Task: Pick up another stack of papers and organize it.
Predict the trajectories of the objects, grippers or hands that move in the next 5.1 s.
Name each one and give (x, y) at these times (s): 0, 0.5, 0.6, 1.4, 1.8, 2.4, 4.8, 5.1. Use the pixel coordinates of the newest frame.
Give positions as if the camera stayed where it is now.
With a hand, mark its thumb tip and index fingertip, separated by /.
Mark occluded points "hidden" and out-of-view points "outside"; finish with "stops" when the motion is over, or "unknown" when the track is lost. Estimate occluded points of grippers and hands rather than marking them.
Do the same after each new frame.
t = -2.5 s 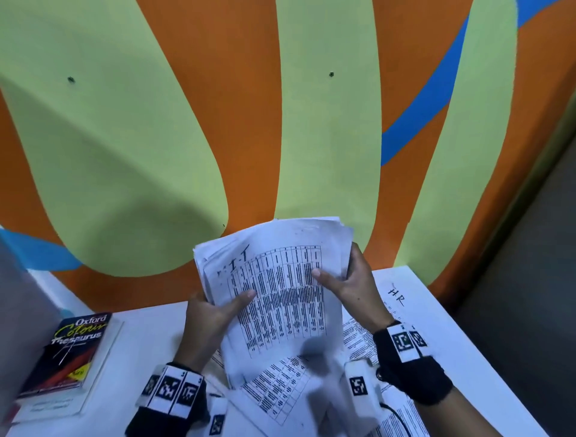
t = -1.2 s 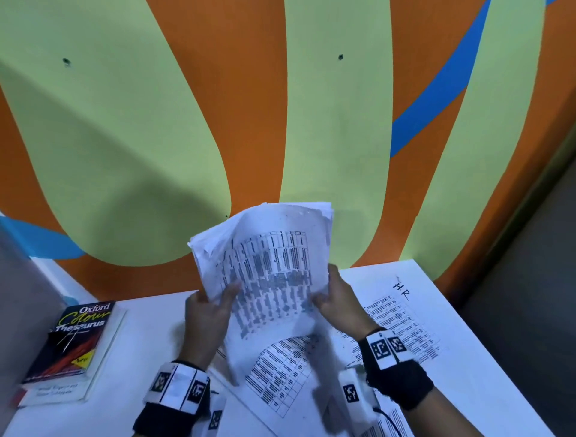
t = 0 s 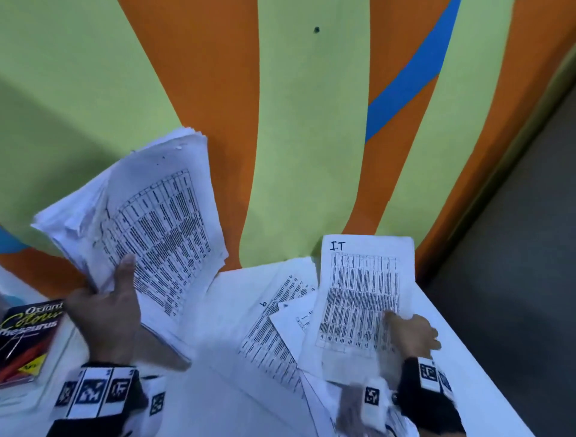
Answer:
thick stack of printed papers: (148, 239) (167, 242) (168, 242) (190, 254) (192, 258) (185, 263) (43, 285) (40, 298)
loose bunch of printed sheets: (337, 329) (334, 331) (339, 330) (361, 326) (328, 357) (352, 354) (233, 368) (239, 376)
left hand: (131, 250)/(125, 260) (142, 256)/(136, 268) (151, 258)/(143, 263) (163, 262)/(152, 258) (173, 275)/(160, 270) (163, 278)/(148, 270) outside (8, 324)/(2, 326)
right hand: (386, 313)/(406, 326) (372, 316)/(397, 312) (386, 313)/(397, 310) (400, 282)/(406, 275) (363, 336)/(391, 321) (390, 327)/(396, 328) (259, 362)/(260, 355) (257, 320)/(247, 293)

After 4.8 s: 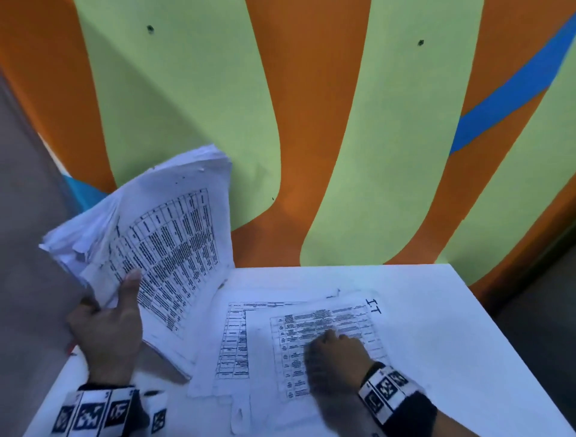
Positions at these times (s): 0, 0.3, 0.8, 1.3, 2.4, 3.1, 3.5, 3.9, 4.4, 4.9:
thick stack of printed papers: (157, 252) (156, 262) (157, 274) (193, 291) (286, 344) (309, 274) (311, 271) (313, 260) (313, 262) (315, 275)
loose bunch of printed sheets: (301, 356) (305, 364) (296, 363) (347, 287) (298, 317) hidden hidden hidden hidden hidden
left hand: (131, 270)/(119, 282) (137, 279)/(128, 281) (138, 285)/(119, 285) (171, 289)/(167, 321) (253, 315)/(248, 304) (277, 260)/(274, 253) (284, 256)/(270, 243) (278, 243)/(268, 233) (289, 251)/(276, 242) (290, 254)/(282, 264)
right hand: (315, 359)/(315, 352) (314, 318)/(305, 290) (319, 336)/(320, 330) (381, 285)/(372, 270) (344, 307)/(345, 301) (356, 251)/(360, 241) (352, 254)/(367, 223) (359, 244)/(366, 216) (353, 248)/(367, 219) (356, 262)/(364, 239)

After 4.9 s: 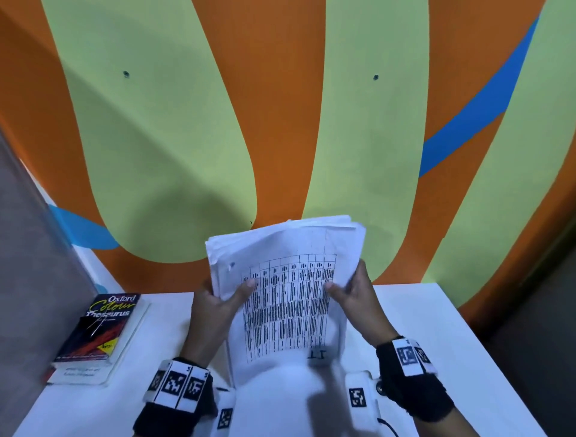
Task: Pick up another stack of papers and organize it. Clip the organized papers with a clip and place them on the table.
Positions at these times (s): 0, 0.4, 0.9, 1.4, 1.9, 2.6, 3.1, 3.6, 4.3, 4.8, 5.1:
thick stack of printed papers: (284, 299) (299, 289) (307, 290) (294, 320) (295, 322) (287, 317) (292, 318) (290, 290) (284, 297) (285, 294) (172, 269)
left hand: (256, 279)/(249, 288) (256, 260)/(219, 201) (228, 274)/(227, 267) (235, 311)/(217, 297) (227, 314)/(215, 300) (218, 311)/(210, 296) (257, 288)/(200, 237) (256, 260)/(249, 264) (263, 283)/(251, 270) (258, 279)/(244, 302) (134, 249)/(104, 298)
right hand: (328, 284)/(337, 261) (327, 263)/(333, 266) (375, 317)/(385, 279) (350, 316)/(358, 297) (357, 318)/(363, 311) (351, 305)/(361, 301) (338, 271)/(334, 263) (331, 264)/(350, 234) (324, 280)/(334, 259) (324, 294)/(323, 269) (242, 282)/(249, 269)

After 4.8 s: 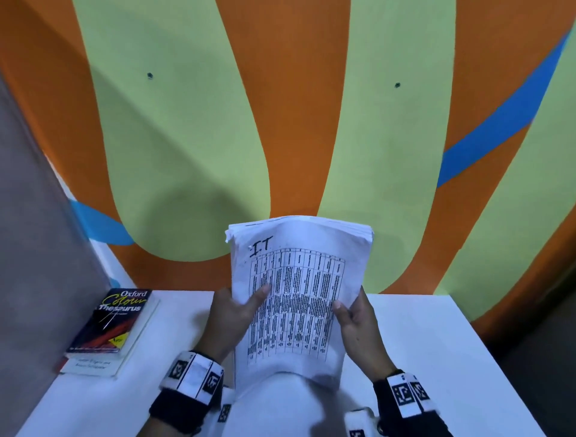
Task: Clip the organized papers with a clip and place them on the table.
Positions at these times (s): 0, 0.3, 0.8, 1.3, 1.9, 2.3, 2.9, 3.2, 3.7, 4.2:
thick stack of printed papers: (295, 300) (185, 270) outside outside (187, 311) (289, 324) (315, 321) (319, 321) stops
black binder clip: hidden hidden hidden (127, 320) (269, 308) (334, 316) (344, 315) (364, 307) (363, 254) (328, 255)
left hand: (269, 283)/(254, 306) (149, 248)/(119, 295) outside outside (167, 293)/(155, 311) (264, 315)/(238, 343) (303, 301)/(286, 286) (288, 274)/(285, 263) (303, 274)/(300, 265) (305, 279)/(309, 262)
right hand: (335, 301)/(334, 276) (252, 285)/(259, 273) (120, 316)/(112, 297) (140, 311)/(138, 314) (288, 310)/(291, 313) (351, 322)/(351, 323) (353, 332)/(353, 333) (375, 328)/(378, 284) (369, 260)/(372, 226) (330, 257)/(326, 229)

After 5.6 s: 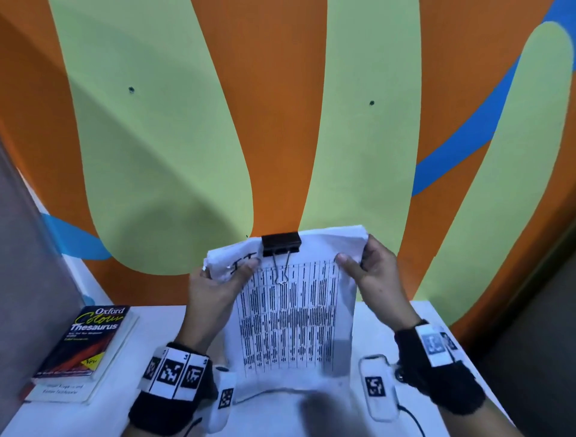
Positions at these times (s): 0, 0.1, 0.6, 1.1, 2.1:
thick stack of printed papers: (288, 311) (285, 300) (275, 305) (274, 363) (275, 375)
black binder clip: (281, 243) (278, 232) (269, 239) (271, 274) (270, 307)
left hand: (253, 262)/(248, 251) (254, 255)/(246, 242) (251, 304)/(241, 295) (243, 378)/(229, 400) (220, 390)/(230, 370)
right hand: (338, 256)/(338, 241) (340, 248)/(341, 239) (322, 305)/(324, 295) (320, 384)/(322, 371) (324, 376)/(321, 376)

